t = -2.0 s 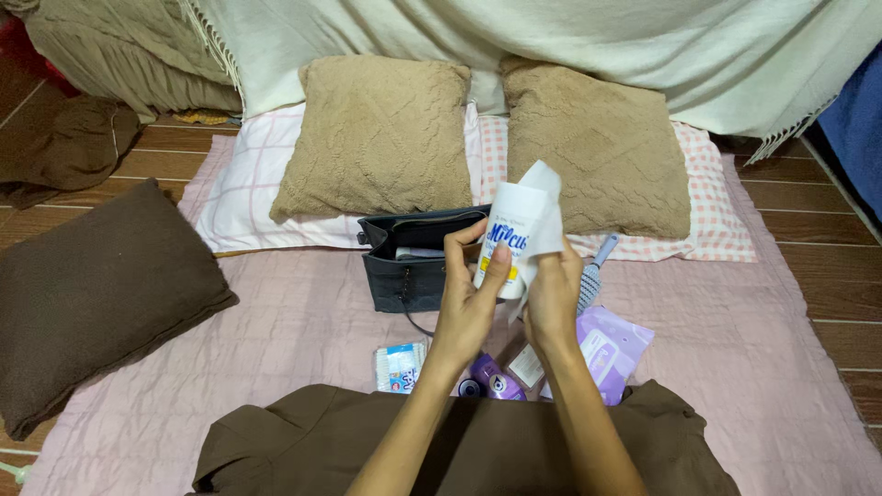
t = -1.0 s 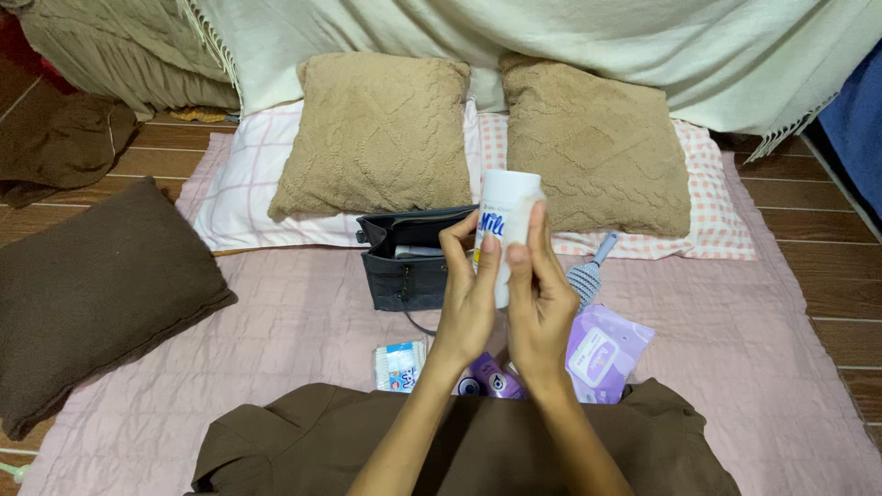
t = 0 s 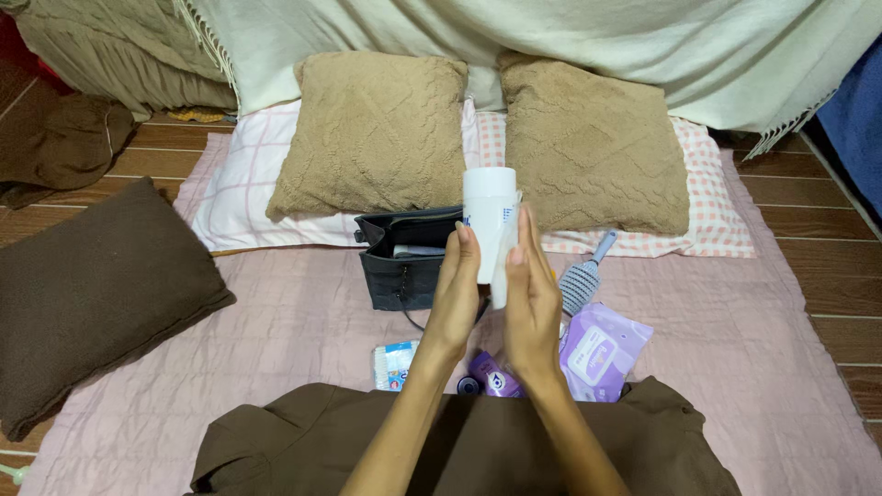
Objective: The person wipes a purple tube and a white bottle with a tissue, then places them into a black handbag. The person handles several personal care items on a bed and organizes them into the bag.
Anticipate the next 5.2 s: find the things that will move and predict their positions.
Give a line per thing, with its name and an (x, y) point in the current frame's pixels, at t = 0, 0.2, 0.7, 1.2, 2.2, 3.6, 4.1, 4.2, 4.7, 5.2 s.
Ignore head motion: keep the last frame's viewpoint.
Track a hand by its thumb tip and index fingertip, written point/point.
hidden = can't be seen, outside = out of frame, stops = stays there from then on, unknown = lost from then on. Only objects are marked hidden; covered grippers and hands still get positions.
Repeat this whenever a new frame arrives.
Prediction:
white Milcu bottle: (489, 227) (487, 226) (488, 227) (486, 229) (480, 227) (496, 218) (493, 214) (496, 216) (506, 227) (507, 231)
white tissue: (502, 266) (490, 282) (488, 248) (499, 200) (475, 264) (506, 221) (499, 242) (503, 241) (519, 208) (527, 196)
left hand: (460, 228)/(496, 222) (459, 228)/(496, 225) (462, 227)/(466, 206) (470, 231)/(475, 211) (446, 229)/(466, 210) (469, 213)/(498, 202) (465, 206)/(499, 205) (467, 209)/(500, 205) (479, 215)/(509, 197) (477, 221)/(500, 204)
right hand: (519, 251)/(527, 213) (501, 277)/(515, 238) (487, 262)/(495, 226) (495, 221)/(509, 183) (482, 285)/(484, 253) (501, 243)/(517, 203) (493, 263)/(511, 224) (495, 261)/(514, 220) (510, 232)/(532, 189) (530, 214)/(545, 175)

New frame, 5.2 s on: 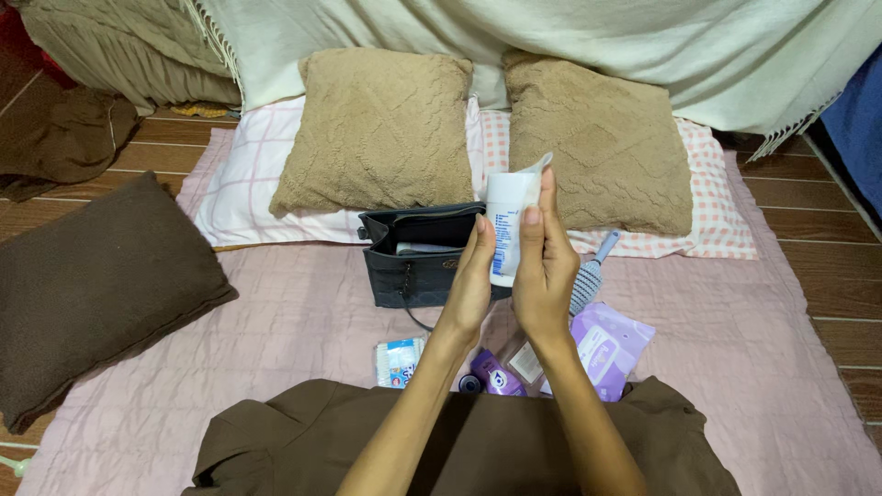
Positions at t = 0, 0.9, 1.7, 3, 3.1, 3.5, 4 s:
white Milcu bottle: (509, 230) (487, 216) (491, 218) (498, 229) (496, 230) (486, 221) (487, 231)
white tissue: (529, 196) (505, 255) (510, 261) (526, 204) (524, 207) (500, 273) (497, 232)
left hand: (479, 220)/(502, 204) (447, 215)/(496, 204) (467, 212)/(497, 201) (467, 218)/(499, 199) (464, 218)/(501, 199) (450, 213)/(505, 207) (455, 219)/(474, 207)
right hand: (532, 213)/(547, 174) (497, 265)/(518, 220) (521, 254)/(525, 222) (524, 226)/(529, 189) (522, 234)/(529, 197) (501, 267)/(522, 222) (491, 252)/(513, 203)

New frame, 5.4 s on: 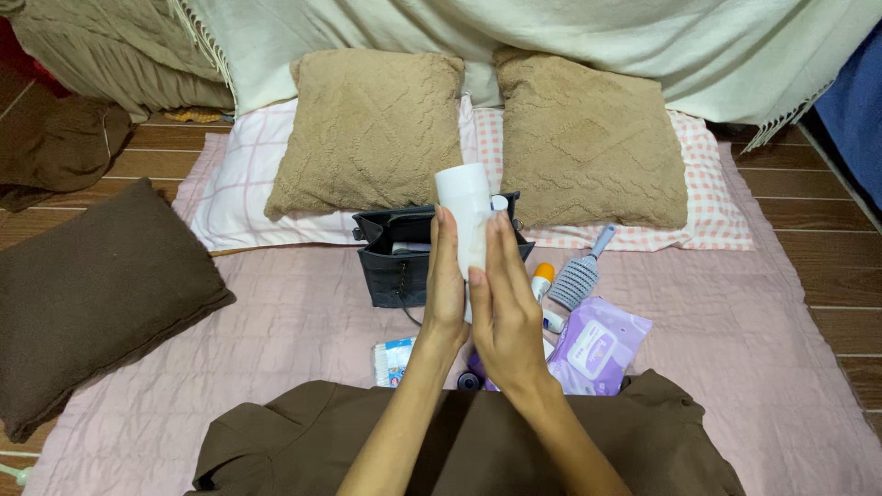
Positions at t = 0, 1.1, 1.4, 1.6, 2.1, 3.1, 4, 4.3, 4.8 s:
white Milcu bottle: (467, 225) (486, 235) (484, 238) (481, 236) (480, 231) (471, 232) (478, 237) stops
white tissue: (475, 259) (503, 213) (500, 217) (495, 244) (484, 261) (502, 269) (489, 279) (495, 276) (486, 272)
left hand: (434, 215)/(471, 197) (450, 224)/(495, 210) (437, 225)/(488, 202) (444, 219)/(493, 201) (446, 209)/(484, 201) (433, 218)/(472, 206) (447, 224)/(493, 227) (445, 223)/(492, 226) (436, 222)/(486, 228)
right hand: (475, 273)/(494, 226) (506, 217)/(517, 176) (503, 226)/(516, 184) (500, 243)/(515, 199) (489, 273)/(505, 224) (511, 247)/(499, 209) (489, 264)/(508, 224) (512, 239)/(508, 222) (480, 273)/(498, 218)

